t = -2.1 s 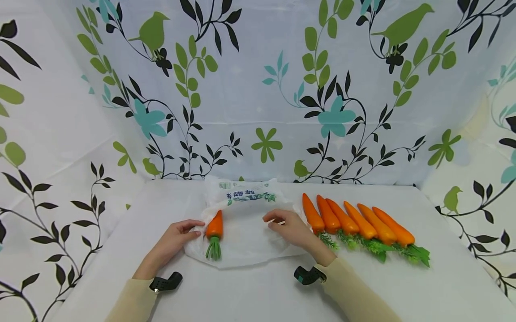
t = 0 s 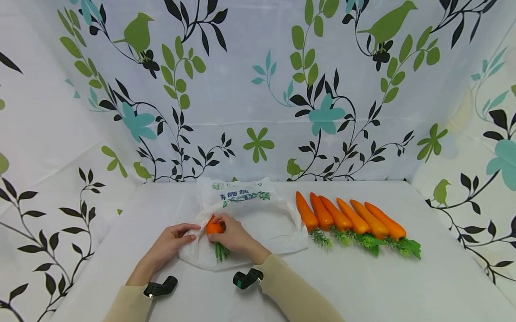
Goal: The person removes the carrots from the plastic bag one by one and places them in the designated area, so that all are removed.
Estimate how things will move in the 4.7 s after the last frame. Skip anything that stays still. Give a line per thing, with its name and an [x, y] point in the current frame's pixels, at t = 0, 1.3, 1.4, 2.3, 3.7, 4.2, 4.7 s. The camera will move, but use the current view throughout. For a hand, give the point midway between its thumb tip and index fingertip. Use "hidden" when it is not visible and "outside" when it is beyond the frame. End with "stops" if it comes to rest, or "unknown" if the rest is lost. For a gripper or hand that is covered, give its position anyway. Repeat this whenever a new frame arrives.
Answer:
orange carrot with green stems: [214, 228] [221, 226] [222, 225] [236, 223] [286, 223] [313, 220] [351, 216]
right hand: [207, 229] [213, 230] [214, 230] [231, 227] [285, 232] [313, 228] [348, 223]

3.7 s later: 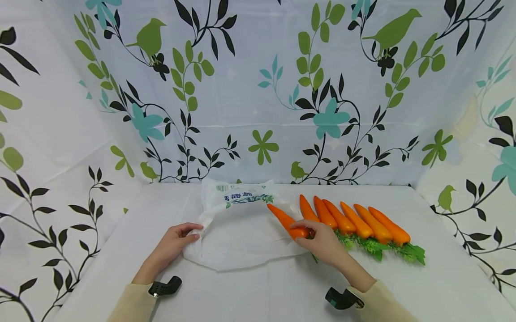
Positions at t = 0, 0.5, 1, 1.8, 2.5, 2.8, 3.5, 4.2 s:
orange carrot with green stems: [290, 224] [317, 222] [355, 219] [410, 216] [406, 221] stops
right hand: [289, 233] [316, 230] [352, 226] [405, 220] [410, 223] [408, 224] [408, 222] [416, 219]

